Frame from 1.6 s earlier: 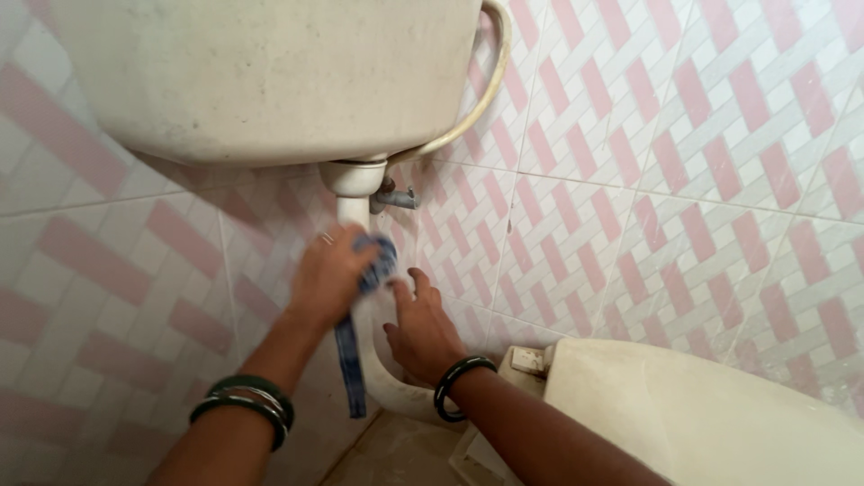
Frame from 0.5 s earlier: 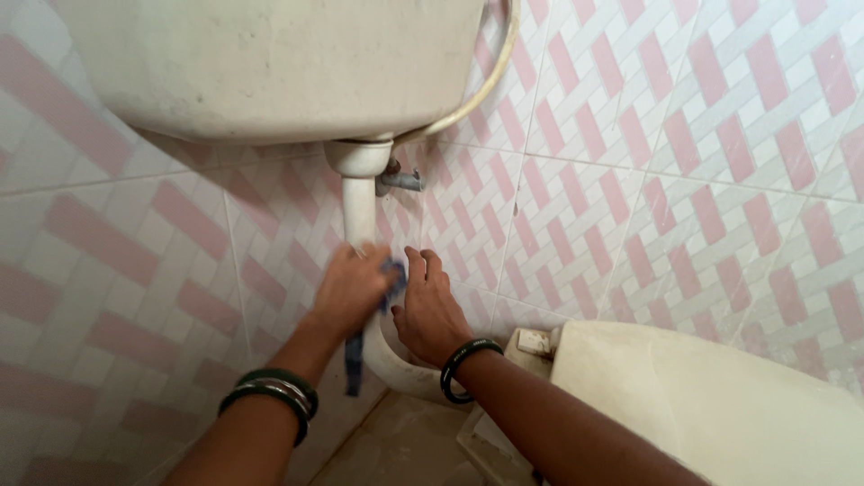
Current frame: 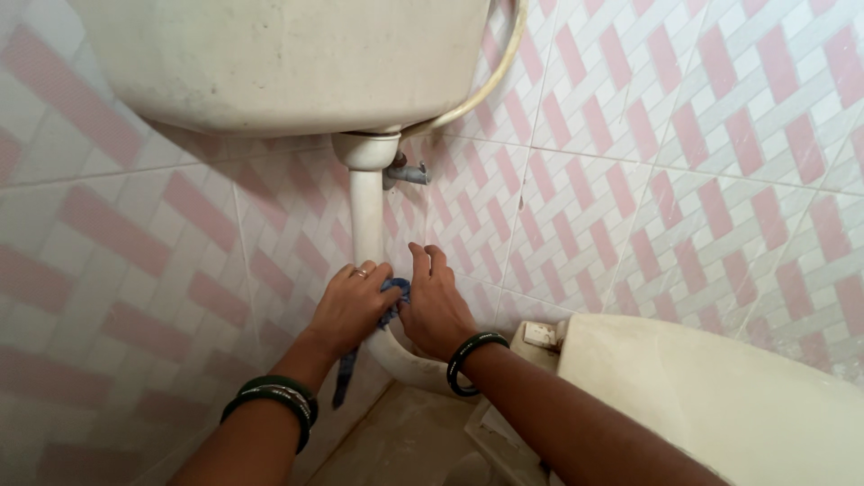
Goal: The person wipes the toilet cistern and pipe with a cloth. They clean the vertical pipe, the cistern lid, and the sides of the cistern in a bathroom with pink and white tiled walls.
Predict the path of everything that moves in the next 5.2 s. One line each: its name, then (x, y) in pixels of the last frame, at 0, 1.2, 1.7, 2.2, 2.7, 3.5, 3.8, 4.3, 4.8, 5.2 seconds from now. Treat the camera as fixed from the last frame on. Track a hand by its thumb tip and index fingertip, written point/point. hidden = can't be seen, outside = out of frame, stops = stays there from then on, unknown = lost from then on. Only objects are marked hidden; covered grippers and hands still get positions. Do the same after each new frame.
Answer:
blue plaid cloth: (393, 296) (395, 292) (370, 237) (360, 207) (365, 216) (356, 245) (352, 268) (358, 328) (360, 268) (353, 228)
left hand: (388, 300)/(397, 293) (396, 304)/(398, 297) (361, 249)/(367, 222) (359, 223)/(363, 198) (358, 227)/(356, 203) (346, 237)/(349, 238) (349, 243)/(360, 251) (367, 297)/(371, 308) (352, 249)/(355, 245) (347, 212)/(357, 211)
right hand: (403, 308)/(416, 245) (405, 307)/(417, 245) (402, 315)/(415, 252) (403, 318)/(416, 256) (402, 317)/(416, 253) (400, 320)/(410, 257) (398, 319)/(406, 261) (403, 318)/(408, 266) (398, 323)/(404, 272) (397, 327)/(404, 275)

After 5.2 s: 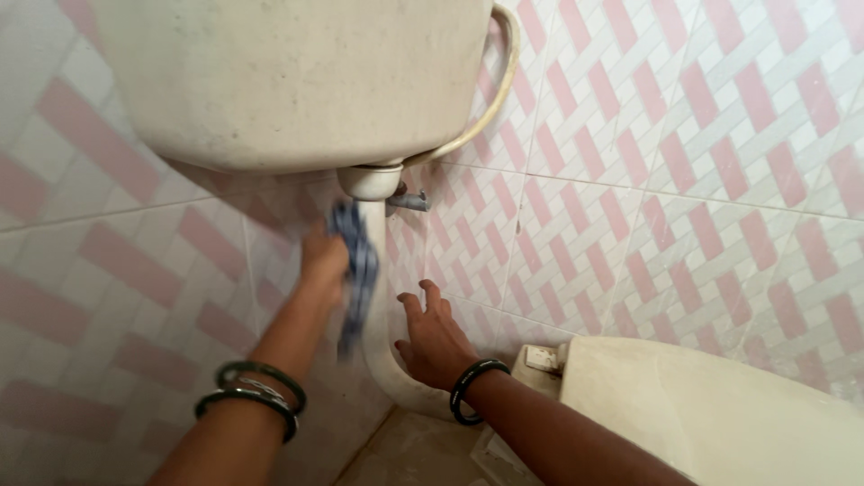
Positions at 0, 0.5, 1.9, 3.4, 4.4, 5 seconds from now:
blue plaid cloth: (354, 250) (366, 314) (451, 345) (620, 471) (633, 431) (684, 335)
left hand: (348, 234)/(357, 233) (353, 292)/(360, 289) (437, 302)/(442, 304) (519, 325)/(517, 314) (686, 388)/(649, 309) (694, 435)/(709, 347)
right hand: (399, 349)/(405, 297) (402, 351)/(406, 300) (455, 270)/(471, 239) outside/(616, 449) (661, 455)/(619, 417) (705, 349)/(697, 336)

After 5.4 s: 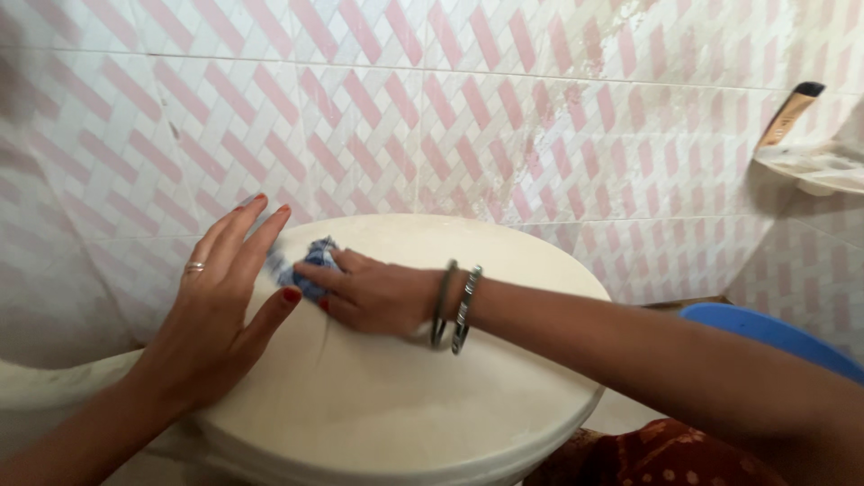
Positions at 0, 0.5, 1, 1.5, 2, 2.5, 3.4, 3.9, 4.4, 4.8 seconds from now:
blue plaid cloth: (312, 271) (347, 270) (227, 321) (190, 338) outside hidden hidden outside outside outside
left hand: (300, 290)/(281, 211) (289, 297)/(279, 222) outside unknown
right hand: (333, 306)/(311, 269) (370, 291)/(340, 267) (268, 346)/(219, 315) (219, 340)/(182, 319) outside unknown

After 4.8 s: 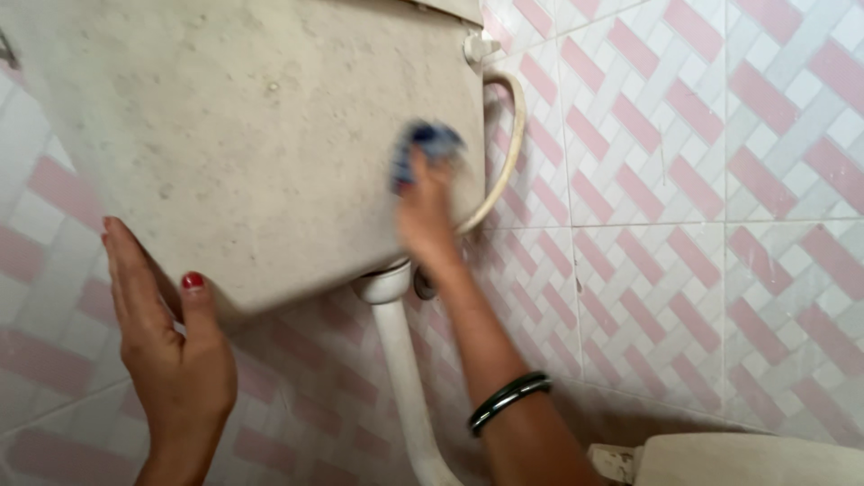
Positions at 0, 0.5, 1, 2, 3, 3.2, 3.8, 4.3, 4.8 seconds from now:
blue plaid cloth: (424, 153) (272, 126) (294, 113) (130, 197) (307, 201) (419, 195) (194, 209) (322, 228) (237, 306)
left hand: (196, 282)/(113, 222) (218, 281)/(144, 214) (216, 279)/(142, 217) (213, 279)/(149, 229) (158, 267)/(132, 224) (181, 269)/(143, 220) (163, 259)/(149, 228) (176, 264)/(95, 243) (205, 300)/(213, 269)
right hand: (413, 188)/(417, 143) (319, 201)/(271, 149) (307, 179)/(283, 127) (213, 256)/(144, 222) (321, 227)/(310, 187) (418, 201)/(433, 170) (209, 243)/(193, 207) (317, 235)/(332, 189) (245, 328)/(187, 295)

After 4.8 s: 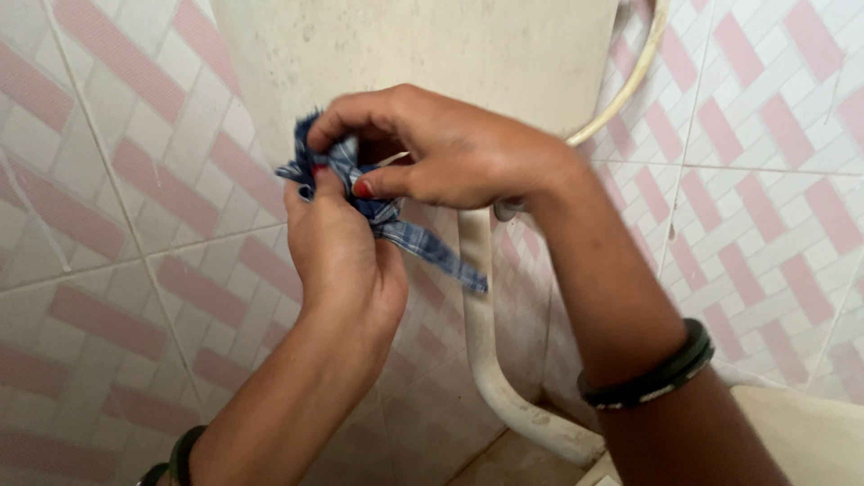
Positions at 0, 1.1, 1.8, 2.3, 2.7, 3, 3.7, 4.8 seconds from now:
blue plaid cloth: (347, 178) (371, 211) (331, 205) (397, 209) (417, 208) (358, 208) (366, 211) (452, 211)
left hand: (320, 166)/(326, 142) (327, 182)/(353, 147) (304, 174)/(329, 135) (350, 182)/(369, 155) (375, 175)/(396, 149) (317, 181)/(339, 145) (336, 184)/(351, 153) (411, 182)/(431, 155)
right hand: (357, 196)/(311, 152) (402, 128)/(365, 38) (398, 134)/(361, 41) (401, 138)/(361, 46) (399, 138)/(364, 40) (404, 143)/(365, 42) (398, 142)/(361, 45) (389, 146)/(359, 41)

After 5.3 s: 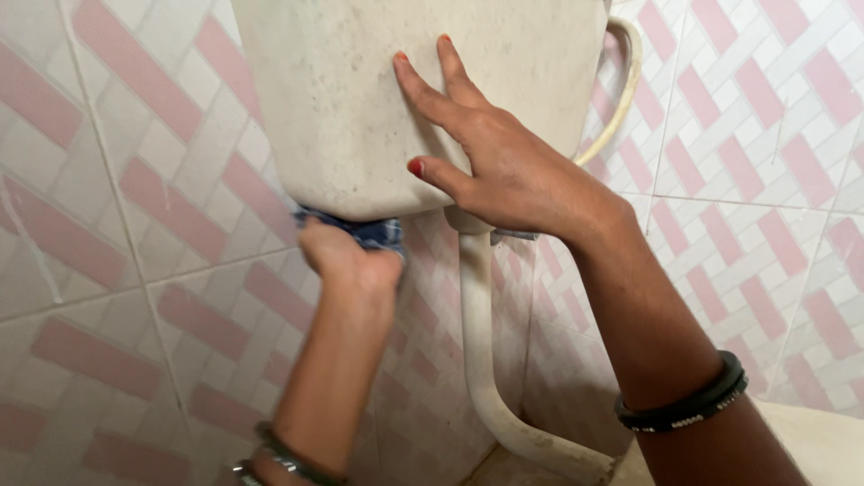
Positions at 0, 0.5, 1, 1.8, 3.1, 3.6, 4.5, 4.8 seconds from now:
blue plaid cloth: (359, 231) (352, 232) (434, 230) (277, 172) (353, 38) (377, 91) (453, 60) (493, 107)
left hand: (315, 198)/(336, 164) (314, 206)/(331, 166) (384, 195)/(412, 169) (246, 157)/(256, 142) (311, 50)/(321, 5) (328, 3)/outside (365, 160)/(280, 67) (375, 171)/(284, 67)
right hand: (414, 169)/(397, 61) (417, 172)/(394, 66) (416, 178)/(393, 73) (397, 156)/(373, 48) (358, 134)/(337, 47) (433, 133)/(414, 74) (463, 121)/(457, 70) (496, 129)/(493, 113)

